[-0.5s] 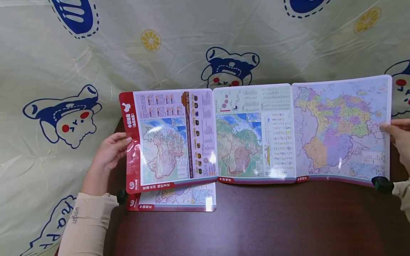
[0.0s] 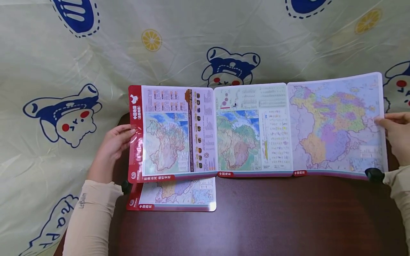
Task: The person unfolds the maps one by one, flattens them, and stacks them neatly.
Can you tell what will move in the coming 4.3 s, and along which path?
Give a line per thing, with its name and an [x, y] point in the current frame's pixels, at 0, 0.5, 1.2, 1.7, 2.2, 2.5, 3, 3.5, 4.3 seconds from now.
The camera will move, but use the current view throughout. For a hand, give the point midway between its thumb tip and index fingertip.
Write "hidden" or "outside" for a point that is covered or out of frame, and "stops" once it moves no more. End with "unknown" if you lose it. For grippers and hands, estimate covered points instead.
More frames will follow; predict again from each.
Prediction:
folding laminated map with red edge: [254, 130] [250, 128] [249, 133] stops
left hand: [144, 127] [150, 120] [155, 120] [159, 122] [161, 126] [162, 129] [172, 124] [189, 150] unknown
right hand: [380, 116] [366, 108] [352, 111] [346, 113] unknown

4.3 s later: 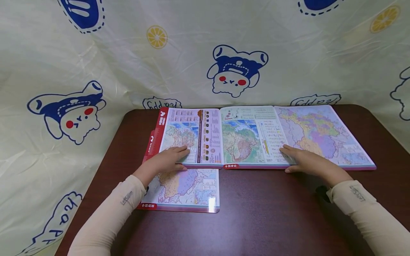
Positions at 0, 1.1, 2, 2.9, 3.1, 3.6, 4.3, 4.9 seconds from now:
folding laminated map with red edge: [178, 181] [178, 181] [178, 181] [177, 183] [177, 184] [179, 193] [180, 210] [180, 213]

